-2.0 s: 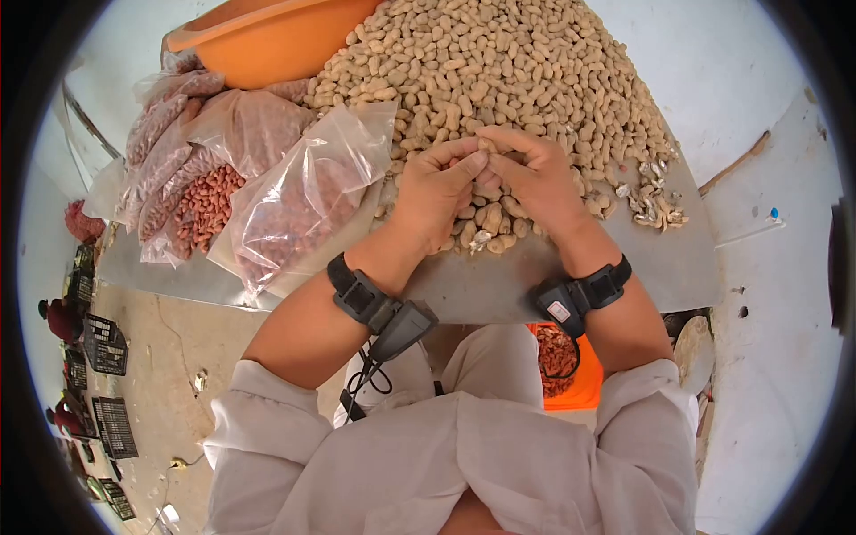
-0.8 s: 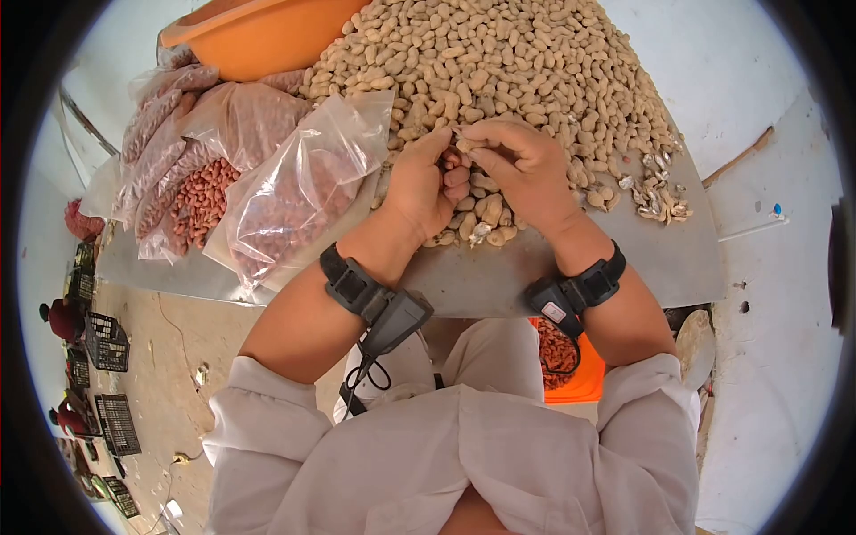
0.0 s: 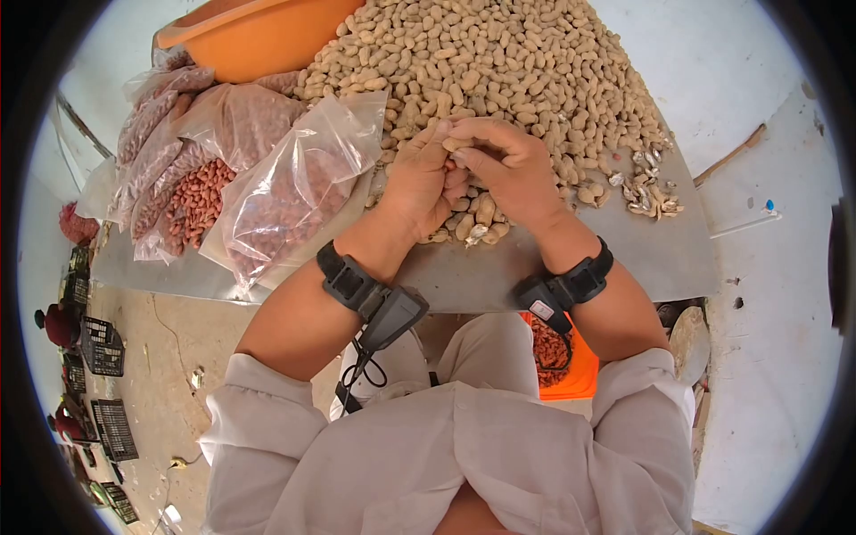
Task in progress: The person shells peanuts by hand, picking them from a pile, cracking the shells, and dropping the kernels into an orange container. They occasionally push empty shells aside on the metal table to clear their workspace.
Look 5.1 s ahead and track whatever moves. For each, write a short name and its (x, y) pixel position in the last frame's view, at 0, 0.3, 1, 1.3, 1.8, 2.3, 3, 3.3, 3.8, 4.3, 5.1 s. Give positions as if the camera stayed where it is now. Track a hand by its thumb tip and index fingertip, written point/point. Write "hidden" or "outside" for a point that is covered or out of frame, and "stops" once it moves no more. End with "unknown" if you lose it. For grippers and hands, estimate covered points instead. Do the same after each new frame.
peanut shell: (456, 143) (456, 143) (533, 101) (537, 101) (541, 101) (615, 126) hidden hidden hidden hidden hidden
peanut in its shell: hidden hidden hidden hidden hidden hidden hidden (529, 113) (472, 123) (467, 129) (470, 130)
left hand: (452, 133)/(466, 130) (438, 120)/(453, 144) (480, 89)/(475, 107) (365, 141)/(354, 126) (366, 150)/(357, 138) (492, 146)/(505, 127) (468, 136)/(479, 118) (481, 142)/(484, 112) (476, 133)/(478, 116) (475, 132)/(475, 134) (462, 122)/(471, 133)
right hand: (461, 154)/(453, 136) (465, 148)/(459, 134) (534, 110)/(534, 93) (537, 110)/(537, 93) (542, 109)/(542, 93) (618, 132)/(615, 119) (585, 186)/(580, 178) (545, 111)/(525, 95) (495, 128)/(493, 127) (483, 144)/(473, 136) (477, 139)/(473, 143)

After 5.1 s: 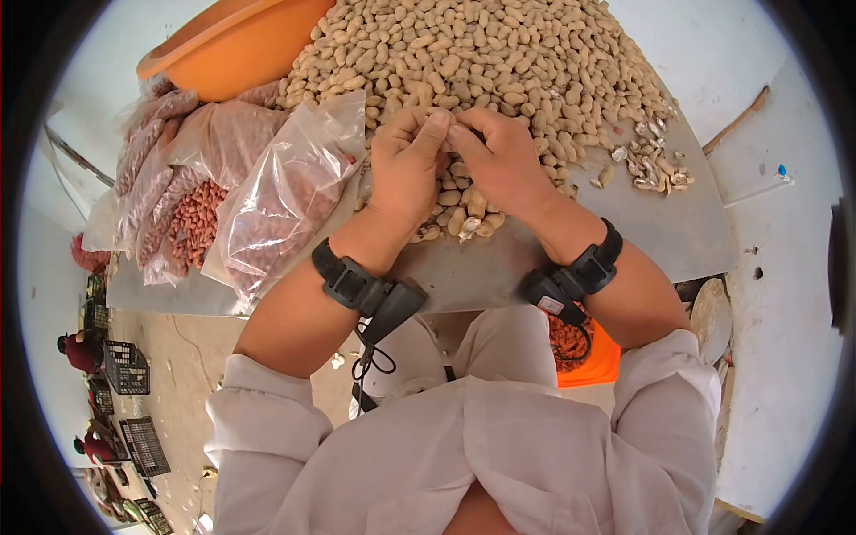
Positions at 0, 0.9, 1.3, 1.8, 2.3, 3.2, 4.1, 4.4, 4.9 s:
peanut in its shell: (447, 119) (458, 99) (443, 111) (446, 100) (441, 105) (434, 120) (455, 124) (479, 145) (477, 136)
left hand: (437, 112)/(449, 123) (437, 106)/(456, 120) (421, 112)/(444, 121) (448, 122)/(455, 127) (448, 123)/(451, 137) (445, 132)/(454, 136) (455, 145)/(451, 133) (465, 179)/(475, 165) (476, 163)/(472, 171)
right hand: (455, 128)/(454, 133) (466, 119)/(454, 130) (463, 122)/(460, 106) (464, 121)/(447, 118) (466, 124)/(450, 97) (460, 134)/(443, 114) (443, 155)/(437, 115) (439, 166)/(443, 125) (447, 145)/(449, 138)

